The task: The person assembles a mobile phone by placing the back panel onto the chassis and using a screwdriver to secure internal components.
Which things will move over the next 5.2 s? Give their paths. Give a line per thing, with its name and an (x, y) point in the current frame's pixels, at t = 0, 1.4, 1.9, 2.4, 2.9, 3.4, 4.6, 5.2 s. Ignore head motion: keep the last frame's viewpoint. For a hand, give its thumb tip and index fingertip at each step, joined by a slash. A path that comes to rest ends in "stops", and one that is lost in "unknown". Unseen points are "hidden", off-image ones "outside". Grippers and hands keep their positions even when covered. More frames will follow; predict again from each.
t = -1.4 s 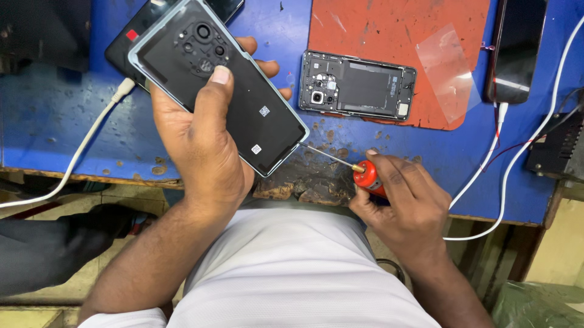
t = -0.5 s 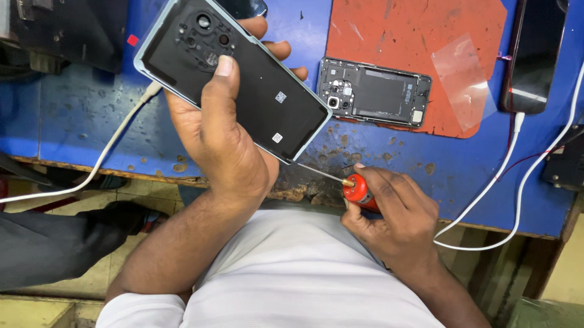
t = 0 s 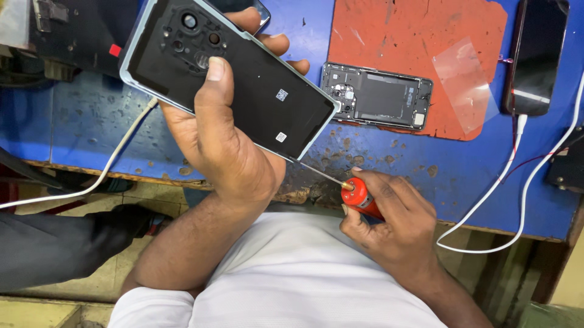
light blue phone back panel: (232, 77) (316, 162) (297, 144) (297, 136) (292, 132) (292, 134) (298, 132) (298, 131)
red electric screwdriver: (359, 196) (398, 177) (456, 140) (450, 131) (439, 137) (452, 137) (450, 138) (437, 143)
left hand: (216, 65)/(225, 34) (305, 179)/(316, 142) (296, 142)/(297, 140) (300, 131)/(301, 111) (289, 129)/(292, 115) (288, 133)/(288, 125) (291, 135)/(280, 139) (291, 135)/(283, 139)
right hand: (351, 204)/(359, 172) (396, 206)/(367, 152) (448, 133)/(468, 110) (440, 134)/(457, 109) (435, 145)/(447, 115) (448, 136)/(463, 104) (450, 137)/(463, 104) (439, 142)/(451, 113)

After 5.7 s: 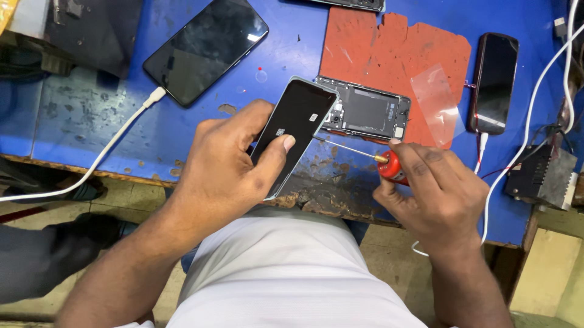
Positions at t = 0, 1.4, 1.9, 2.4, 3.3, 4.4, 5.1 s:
light blue phone back panel: (291, 138) (291, 139) (286, 130) (285, 126) (286, 123) (283, 113) (341, 41)
red electric screwdriver: (392, 169) (383, 172) (370, 181) (366, 186) (367, 187) (396, 189) (411, 186)
left hand: (286, 137)/(281, 136) (288, 137)/(285, 133) (282, 127)/(275, 128) (283, 122)/(275, 123) (283, 120)/(276, 125) (282, 115)/(285, 102) (355, 27)/(340, 15)
right hand: (389, 167)/(397, 143) (379, 170)/(386, 150) (370, 179)/(373, 157) (368, 184)/(367, 162) (365, 186)/(368, 164) (383, 194)/(392, 166) (400, 197)/(408, 161)

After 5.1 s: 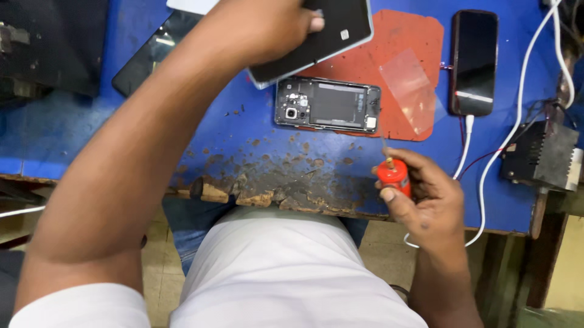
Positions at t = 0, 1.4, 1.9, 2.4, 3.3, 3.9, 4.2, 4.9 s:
light blue phone back panel: (312, 38) (321, 40) (321, 40) (321, 40) (321, 40) (327, 46) (326, 49) (327, 43)
red electric screwdriver: (395, 179) (361, 235) (352, 233) (328, 233) (389, 208) (385, 203) stops
left hand: (319, 22)/(306, 13) (273, 250)/(270, 231) (266, 229)/(265, 215) (266, 203)/(264, 189) (202, 146)/(210, 136) (305, 82)/(318, 74) (316, 76)/(318, 75) (251, 65)/(260, 57)
right hand: (384, 190)/(391, 152) (362, 251)/(348, 215) (354, 249)/(337, 216) (324, 251)/(312, 215) (379, 216)/(380, 190) (387, 197)/(376, 175) stops

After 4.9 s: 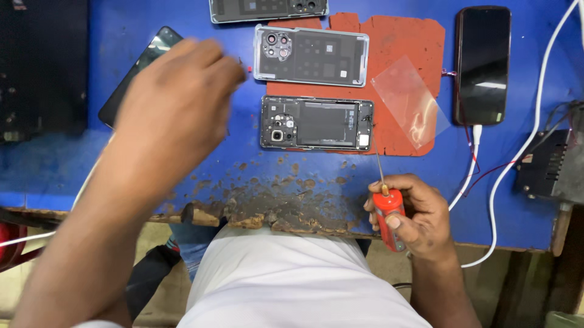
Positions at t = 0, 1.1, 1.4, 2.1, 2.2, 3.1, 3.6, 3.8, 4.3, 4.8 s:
light blue phone back panel: (311, 56) (219, 87) (214, 125) (209, 134) (209, 134) (195, 127) (266, 227) (269, 202) (271, 206) (178, 165)
red electric screwdriver: (391, 218) (389, 194) (379, 180) (376, 177) (376, 177) (397, 186) (434, 154) (441, 130) (437, 91) (444, 96)
left hand: (228, 89)/(237, 79) (232, 93)/(234, 50) (229, 134)/(239, 84) (226, 145)/(232, 86) (226, 144)/(232, 86) (214, 140)/(216, 78) (273, 197)/(286, 181) (297, 208)/(315, 207) (301, 216)/(312, 213) (205, 155)/(202, 139)
right hand: (390, 216)/(378, 188) (368, 205)/(384, 172) (364, 187)/(371, 157) (364, 181)/(365, 155) (362, 181)/(365, 154) (374, 192)/(386, 164) (410, 158)/(433, 131) (414, 140)/(445, 106) (407, 105)/(445, 70) (416, 107)/(454, 69)

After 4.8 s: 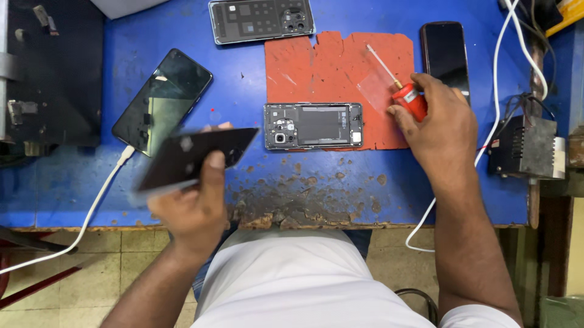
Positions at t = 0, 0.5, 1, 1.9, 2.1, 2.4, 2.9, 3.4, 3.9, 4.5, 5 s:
light blue phone back panel: (196, 159) (251, 151) (296, 157) (323, 142) (324, 128) (312, 132) (304, 131) (302, 135) stops
red electric screwdriver: (412, 102) (420, 90) (433, 120) stops
left hand: (217, 153)/(214, 139) (255, 147)/(254, 118) (229, 145)/(261, 128) (243, 159)/(251, 153) (234, 153)/(235, 142) (257, 149)/(248, 119) (278, 158)/(266, 101) (277, 164)/(268, 111) (277, 170)/(270, 125) (275, 168)/(264, 115) (274, 166)/(263, 113)
right hand: (391, 111)/(417, 77) (376, 121)/(382, 108) (329, 157)/(331, 143) (336, 177)/(333, 139) (339, 165)/(329, 128) (330, 165)/(312, 131) (322, 165)/(306, 133) (317, 168)/(306, 137) (317, 170)/(310, 140) (318, 172)/(308, 142) (321, 168)/(312, 140)

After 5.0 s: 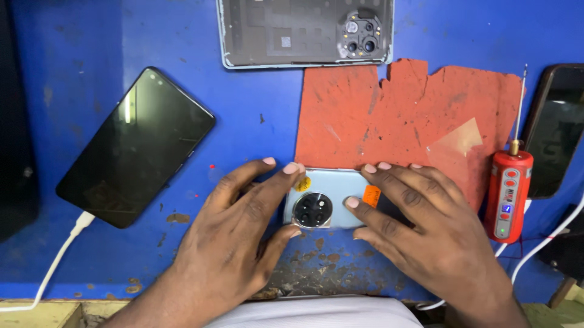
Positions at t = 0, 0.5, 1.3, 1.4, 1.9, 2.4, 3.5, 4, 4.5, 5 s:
light blue phone back panel: (339, 199) (345, 200) (358, 214) (358, 211) (358, 218) hidden hidden hidden hidden hidden
black phone chassis: hidden hidden (359, 276) (355, 269) (353, 274) outside (312, 316) (306, 314) (304, 321) (309, 317)
left hand: (294, 231)/(291, 166) (300, 233)/(296, 169) (306, 244)/(332, 217) (305, 232)/(333, 209) (314, 232)/(333, 200) (335, 316)/(345, 278) (315, 283)/(317, 240) (314, 289)/(316, 246) stops
right hand: (355, 238)/(352, 200) (368, 235)/(365, 206) (381, 233)/(391, 221) (388, 227)/(394, 216) (386, 225)/(387, 226) (374, 261)/(373, 234) (347, 262)/(378, 231) (343, 259)/(380, 226) (342, 266)/(375, 234) (344, 261)/(381, 229)

